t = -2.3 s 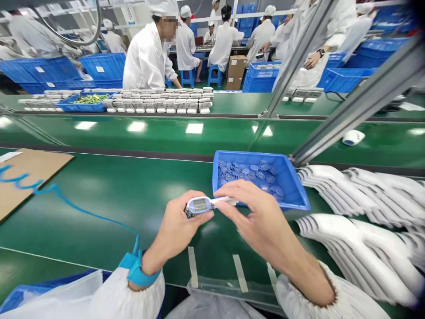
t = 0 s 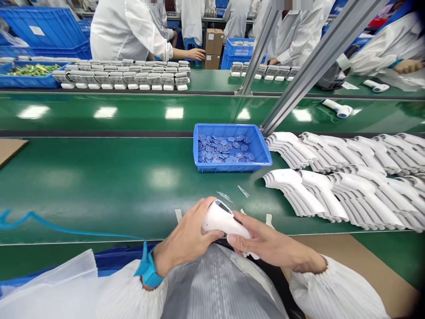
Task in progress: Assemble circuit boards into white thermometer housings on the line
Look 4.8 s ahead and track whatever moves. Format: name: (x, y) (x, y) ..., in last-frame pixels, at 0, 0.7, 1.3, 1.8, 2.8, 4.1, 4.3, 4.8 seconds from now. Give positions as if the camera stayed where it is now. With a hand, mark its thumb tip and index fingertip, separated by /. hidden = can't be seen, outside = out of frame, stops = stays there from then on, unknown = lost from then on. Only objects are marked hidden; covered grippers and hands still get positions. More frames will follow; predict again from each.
thermometer body with circuit board: (225, 210) (220, 212) hidden hidden (181, 188) (211, 182) (211, 193) (205, 210)
white housing half shell: (224, 222) (216, 220) hidden hidden (181, 193) (211, 187) (211, 196) (205, 207)
small blue battery cap: hidden hidden hidden hidden (217, 152) hidden hidden (231, 215)
left hand: (221, 231)/(220, 206) (226, 224)/(222, 214) (220, 222)/(221, 211) (218, 222)/(220, 218) (176, 197)/(172, 181) (213, 191)/(209, 189) (211, 194)/(207, 193) (199, 195)/(196, 200)
right hand: (229, 232)/(226, 233) (218, 201)/(219, 208) (213, 186)/(223, 210) (207, 190)/(218, 213) (217, 153)/(217, 150) (220, 183)/(212, 178) (224, 193)/(220, 188) (215, 205)/(211, 213)

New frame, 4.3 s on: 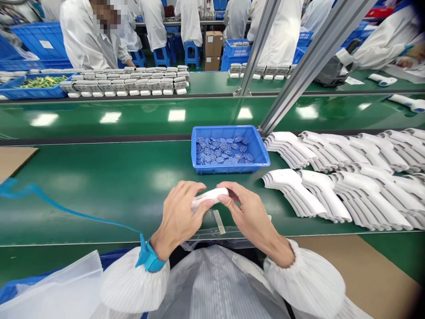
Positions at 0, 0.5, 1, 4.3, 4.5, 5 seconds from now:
thermometer body with circuit board: (210, 194) (204, 210) (189, 209) (226, 105) stops
white housing half shell: (210, 197) (204, 208) (190, 212) (226, 104) stops
small blue battery cap: hidden (230, 216) hidden (215, 99) stops
left hand: (208, 195)/(204, 194) (195, 196)/(194, 201) (181, 178)/(182, 197) unknown
right hand: (220, 193)/(216, 189) (212, 205)/(209, 214) (190, 216)/(191, 220) (325, 200)/(339, 190) (327, 197)/(336, 187) (277, 153)/(285, 141)

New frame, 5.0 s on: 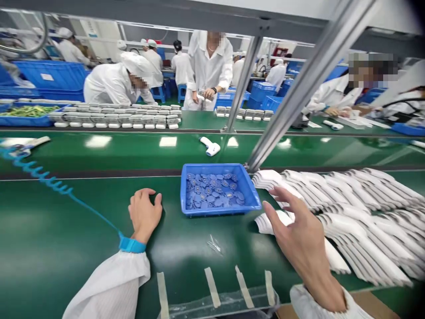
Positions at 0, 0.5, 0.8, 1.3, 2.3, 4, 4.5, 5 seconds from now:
thermometer body with circuit board: (27, 146) (27, 146) (27, 146) (27, 146) (27, 146) (27, 146) (122, 145) (140, 147)
left hand: (158, 193)/(155, 193) (160, 182)/(157, 182) (160, 182)/(157, 182) (160, 182)/(159, 183) (162, 181)/(159, 183) (160, 182)/(159, 182) (124, 148)/(117, 150) (143, 150)/(140, 156)
right hand: (268, 203)/(273, 189) (194, 200)/(179, 180) (210, 180)/(203, 168) (234, 135)/(226, 143) (238, 136)/(246, 151) unknown

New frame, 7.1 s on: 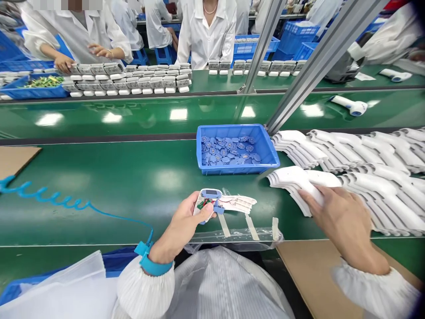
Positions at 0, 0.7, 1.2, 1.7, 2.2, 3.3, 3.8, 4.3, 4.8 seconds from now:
thermometer body with circuit board: (222, 203) (216, 207) (211, 216) (194, 215) hidden (207, 224) (184, 190) (198, 194) (202, 206)
white housing half shell: (321, 180) (216, 214) (212, 223) (195, 223) hidden (210, 226) (188, 192) (196, 192) (200, 203)
small blue battery cap: hidden hidden hidden hidden hidden hidden hidden (208, 168) (216, 183)
left hand: (214, 202)/(216, 199) (220, 218)/(216, 207) (203, 228)/(202, 203) (204, 232)/(208, 231) (205, 235)/(209, 230) (214, 231)/(211, 226) (177, 200)/(175, 193) (199, 185)/(200, 188) (212, 201)/(209, 203)
right hand: (302, 193)/(317, 187) (221, 221)/(217, 212) (215, 233)/(204, 229) (179, 199)/(197, 220) (189, 201)/(201, 227) (200, 197)/(207, 217) (213, 152)/(210, 146) (210, 164)/(208, 162) (218, 183)/(216, 185)

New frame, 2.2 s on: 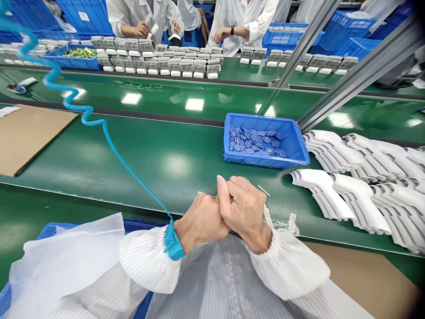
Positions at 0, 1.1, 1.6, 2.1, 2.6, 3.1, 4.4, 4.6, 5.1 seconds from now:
thermometer body with circuit board: hidden (229, 199) (211, 165) (229, 168) (237, 179) (245, 174) (227, 184) (225, 184) (186, 139)
white housing half shell: hidden (227, 204) (212, 169) (226, 167) (234, 178) (243, 178) (225, 187) (224, 189) (191, 135)
small blue battery cap: hidden hidden hidden (239, 147) (252, 161) hidden hidden hidden (215, 138)
left hand: (225, 210)/(227, 206) (235, 206)/(232, 202) (198, 177)/(197, 170) (230, 161)/(227, 166) (241, 178)/(233, 181) (240, 181)/(235, 175) (208, 155)/(209, 174) (214, 160)/(212, 175) (168, 130)/(161, 137)
right hand: (219, 174)/(228, 198) (229, 173)/(231, 193) (236, 139)/(234, 133) (243, 143)/(239, 143) (250, 162)/(244, 165) (249, 176)/(240, 170) (213, 198)/(215, 200) (217, 197)/(215, 197) (269, 204)/(263, 198)

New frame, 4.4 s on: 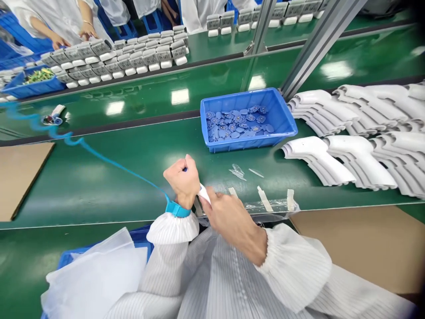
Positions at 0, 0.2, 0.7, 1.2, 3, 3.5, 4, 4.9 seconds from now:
thermometer body with circuit board: (203, 192) (200, 193) (143, 156) (163, 67) stops
white housing half shell: (203, 195) (202, 197) (141, 153) (163, 65) stops
small blue battery cap: hidden hidden (176, 145) (146, 64) stops
thermometer body with circuit board: (54, 116) (54, 116) (54, 116) (54, 116) (54, 116) (110, 95) (117, 99) hidden
left hand: (187, 160)/(193, 178) (193, 164)/(197, 178) (138, 144)/(136, 152) (171, 135)/(165, 136) (180, 137)/(178, 137) (122, 103)/(115, 103) (122, 106)/(121, 103) (235, 214)/(230, 207)
right hand: (202, 203)/(208, 202) (206, 201)/(206, 200) (260, 198)/(255, 190) (250, 170)/(249, 174) unknown

